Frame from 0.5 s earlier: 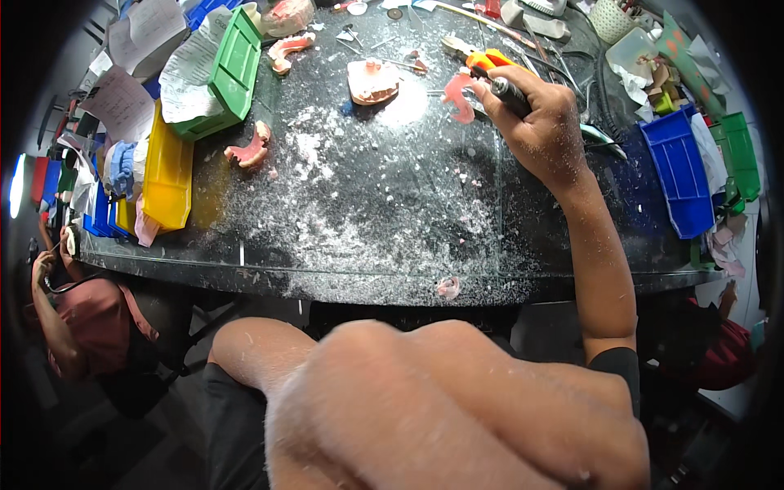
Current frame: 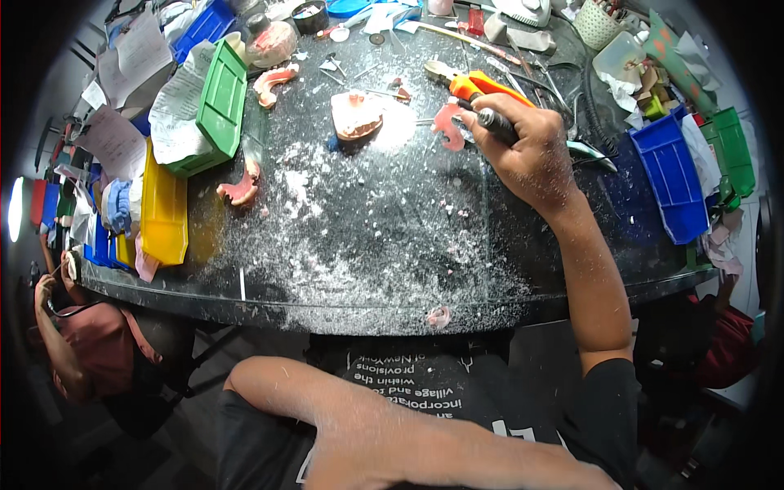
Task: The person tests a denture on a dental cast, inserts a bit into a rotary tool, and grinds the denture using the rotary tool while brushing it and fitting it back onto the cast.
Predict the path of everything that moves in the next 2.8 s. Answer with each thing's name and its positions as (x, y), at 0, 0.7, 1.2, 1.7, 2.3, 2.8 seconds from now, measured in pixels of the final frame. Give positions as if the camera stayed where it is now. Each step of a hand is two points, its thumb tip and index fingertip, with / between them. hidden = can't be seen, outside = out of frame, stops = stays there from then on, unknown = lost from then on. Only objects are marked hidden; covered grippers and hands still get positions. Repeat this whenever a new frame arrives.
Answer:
pink partial denture: (448, 126) (449, 124) (440, 122) (435, 173) (426, 153) (428, 158)
black rotary tool: (500, 126) (503, 125) (500, 116) (497, 153) (474, 154) (473, 158)
left hand: outside/(588, 487) outside/(522, 434) (301, 214)/(405, 116) (427, 170)/(441, 138) (422, 165)/(423, 117) (423, 171)/(424, 124)
right hand: (468, 121)/(476, 106) (480, 127)/(478, 104) (478, 119)/(483, 105) (452, 156)/(457, 140) (422, 192)/(463, 150) (426, 196)/(461, 158)

